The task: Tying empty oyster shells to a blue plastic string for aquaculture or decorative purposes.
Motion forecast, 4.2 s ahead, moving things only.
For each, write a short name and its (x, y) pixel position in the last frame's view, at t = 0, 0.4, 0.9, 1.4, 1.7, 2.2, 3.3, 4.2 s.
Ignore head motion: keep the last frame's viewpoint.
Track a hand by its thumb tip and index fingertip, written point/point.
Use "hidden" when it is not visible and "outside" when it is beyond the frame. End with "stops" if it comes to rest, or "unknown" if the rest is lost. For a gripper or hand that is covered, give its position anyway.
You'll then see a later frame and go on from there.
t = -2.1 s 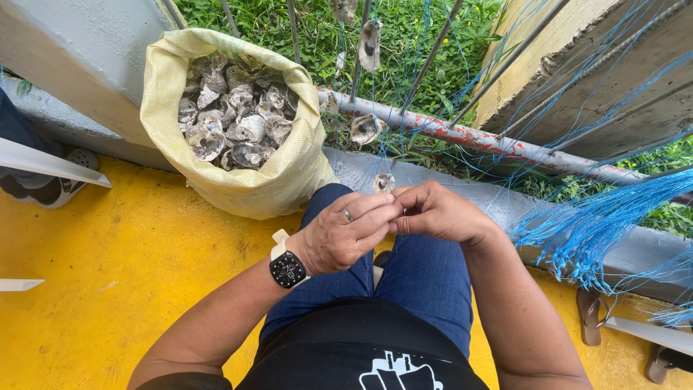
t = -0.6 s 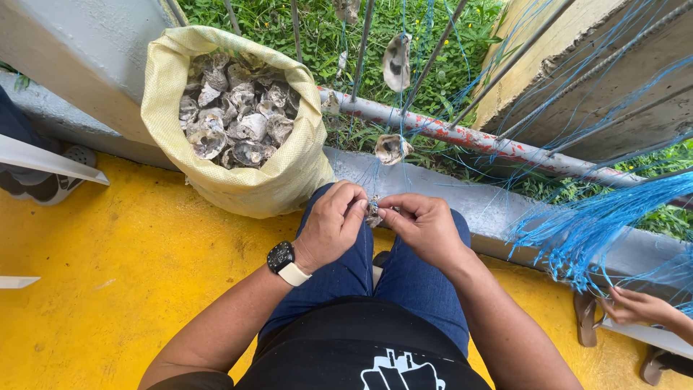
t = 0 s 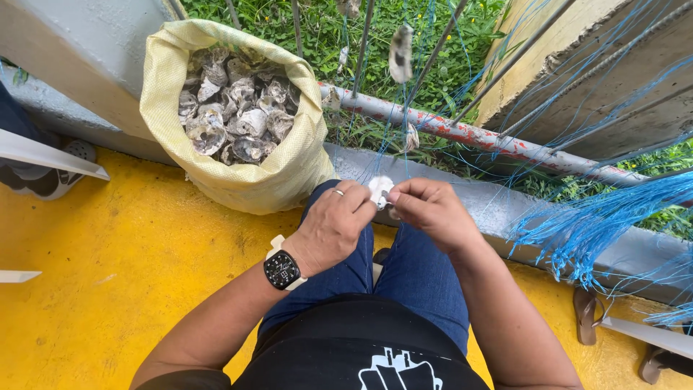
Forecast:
blue string with tied oyster shells: (407, 114) (384, 109) (376, 103) (392, 96) (376, 100) (384, 102) (402, 100) outside
small white oyster shell: (380, 192) (371, 216) (366, 221) (375, 212) (366, 220) (372, 216) (412, 170) (327, 93)
left hand: (365, 215)/(368, 211) (370, 205)/(372, 197) (361, 213)/(370, 201) (364, 214)/(365, 207) (366, 212)/(367, 205) (362, 210)/(361, 207) (372, 226)/(368, 227) (359, 174)/(360, 161)
right hand: (394, 198)/(389, 201) (378, 210)/(374, 202) (381, 210)/(378, 212) (376, 215)/(376, 207) (377, 218)/(378, 216) (372, 216)/(372, 213) (380, 210)/(384, 198) (427, 220)/(432, 206)

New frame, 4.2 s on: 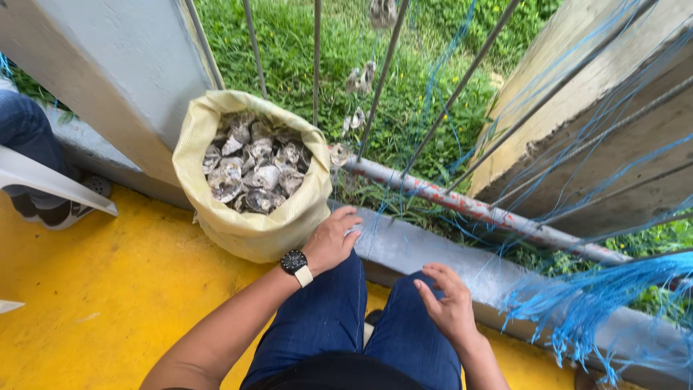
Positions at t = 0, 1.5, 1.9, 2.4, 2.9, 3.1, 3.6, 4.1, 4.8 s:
blue plastic string: hidden (383, 150) (354, 296) (346, 260) (421, 261) (424, 279) (447, 254) (448, 244) (408, 222)
left hand: (357, 233)/(360, 221) (378, 162)/(382, 171) (360, 265)/(368, 266) (286, 275)/(288, 274) (335, 287)/(334, 284) (326, 277)/(323, 276) (215, 136)/(217, 139) (212, 141)/(213, 145) (318, 230)/(323, 223)
right hand: (418, 282)/(423, 269) (425, 267)/(429, 253) (360, 267)/(344, 243) (402, 251)/(407, 248) (340, 297)/(338, 281) (351, 292)/(351, 286) (381, 280)/(382, 277) (388, 274)/(388, 270) (360, 250)/(359, 251)

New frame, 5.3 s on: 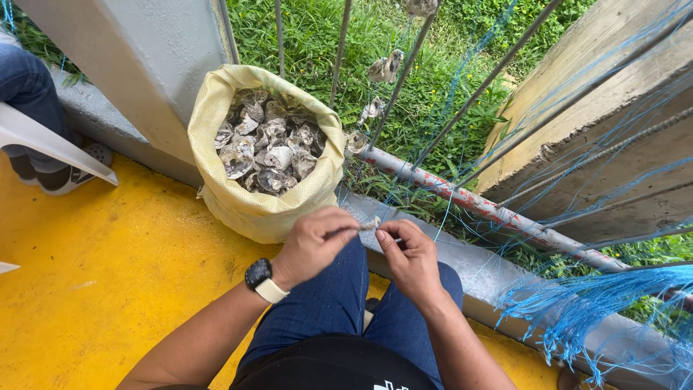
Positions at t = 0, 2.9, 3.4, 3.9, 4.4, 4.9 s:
blue plastic string: (443, 222) (395, 208) (451, 97) outside outside (426, 53)
round gray oyster shell: (370, 224) (417, 12) (418, 19) (417, 27) (417, 21) (413, 15)
left hand: (355, 234)/(358, 229) outside outside outside outside outside
right hand: (379, 234)/(377, 233) (411, 355)/(415, 355) outside outside outside (430, 105)/(432, 92)

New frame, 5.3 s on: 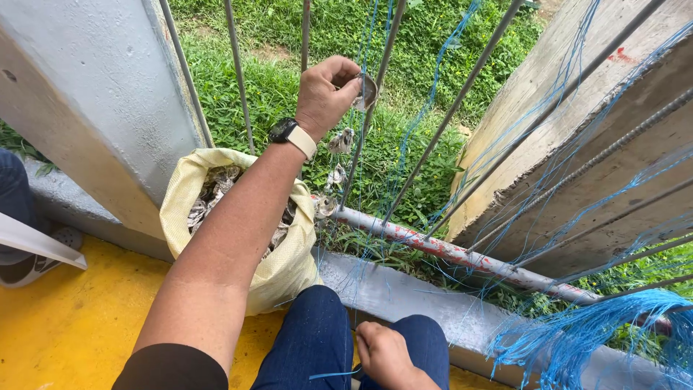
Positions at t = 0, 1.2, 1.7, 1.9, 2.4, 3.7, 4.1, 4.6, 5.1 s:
blue plastic string: (358, 238) (359, 238) (383, 286) (426, 297) (415, 273) (394, 278) (389, 280) (372, 272) (339, 269)
round gray oyster shell: (365, 92) (371, 104) (359, 75) stops
rough whitish oyster shell: hidden hidden hidden hidden hidden hidden (252, 192) (268, 210) (317, 267)
left hand: (360, 79)/(359, 76) (375, 90)/(371, 87) (359, 69)/(349, 57) (335, 85)/(323, 59) (213, 189)/(216, 192) (214, 182)/(219, 179) (246, 194)/(246, 188) (259, 207)/(261, 202) (307, 270)/(324, 266)
right hand: (360, 336)/(361, 334) (361, 330)/(361, 329) (406, 345)/(412, 327) (454, 337)/(450, 325) (442, 306)/(446, 300) (421, 313)/(423, 308) (415, 313)/(415, 308) (392, 297)/(393, 291) (351, 286)/(350, 279)

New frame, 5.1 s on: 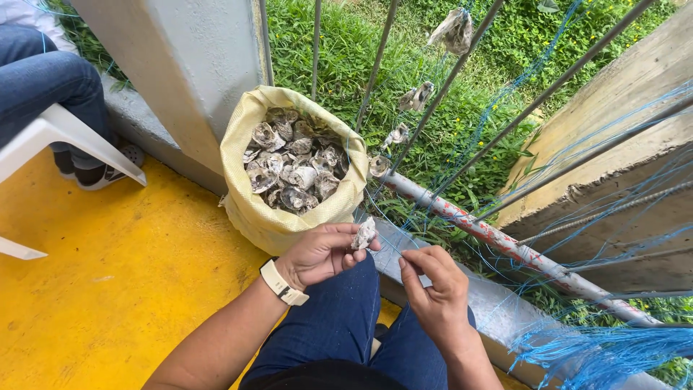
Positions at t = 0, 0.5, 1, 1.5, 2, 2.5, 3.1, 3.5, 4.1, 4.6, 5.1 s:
blue plastic string: (392, 241) (392, 246) (392, 252) (410, 230) (416, 237) (412, 249) (412, 233) (410, 212) (403, 206) (449, 173) (438, 116)
rough whitish oyster shell: (365, 233) (365, 237) (369, 236) (391, 267) (398, 281) (406, 212) (415, 142) (417, 142) (421, 142) (424, 142) (424, 149)
left hand: (354, 234)/(372, 234) (356, 237)/(374, 235) (358, 238)/(374, 233) (386, 269)/(391, 262) (398, 270)/(399, 262) (387, 253)/(389, 253) (416, 135)/(421, 127) (418, 98)/(424, 89) (419, 93)/(425, 84) (431, 127)/(434, 125) (432, 132)/(429, 125)
right hand: (401, 261)/(402, 253) (401, 265)/(402, 259) (401, 275)/(402, 267) (404, 266)/(403, 262) (410, 267)/(406, 257) (460, 302)/(453, 302) (407, 315)/(407, 312) (403, 294)/(401, 290) (393, 295)/(390, 292) (483, 174)/(481, 175) (445, 107)/(444, 102)

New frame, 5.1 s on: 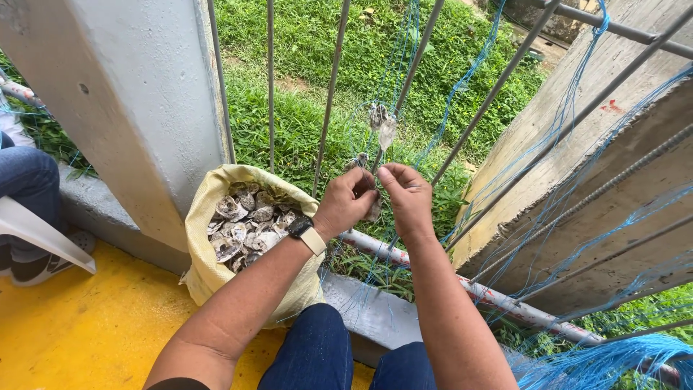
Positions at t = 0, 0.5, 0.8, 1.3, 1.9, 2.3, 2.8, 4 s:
blue plastic string: (379, 179) (381, 185) (375, 246) (370, 257) (368, 268) (390, 271) (386, 277) (357, 266)
rough whitish oyster shell: (372, 206) (369, 192) (368, 185) (368, 189) (368, 169) (367, 163) stops
left hand: (376, 192)/(373, 186) (366, 185)/(365, 184) (366, 179)/(365, 175) (370, 178)/(372, 175) (366, 157)/(366, 153) (308, 179)/(308, 168) (259, 212)/(261, 209) (274, 212)/(278, 212)
right hand: (382, 171)/(382, 168) (393, 205)/(394, 196) (373, 317)/(368, 311) (358, 325)/(358, 322) (372, 351)/(375, 346) (390, 344)/(381, 337) (382, 330)/(382, 324) (360, 304)/(358, 297)

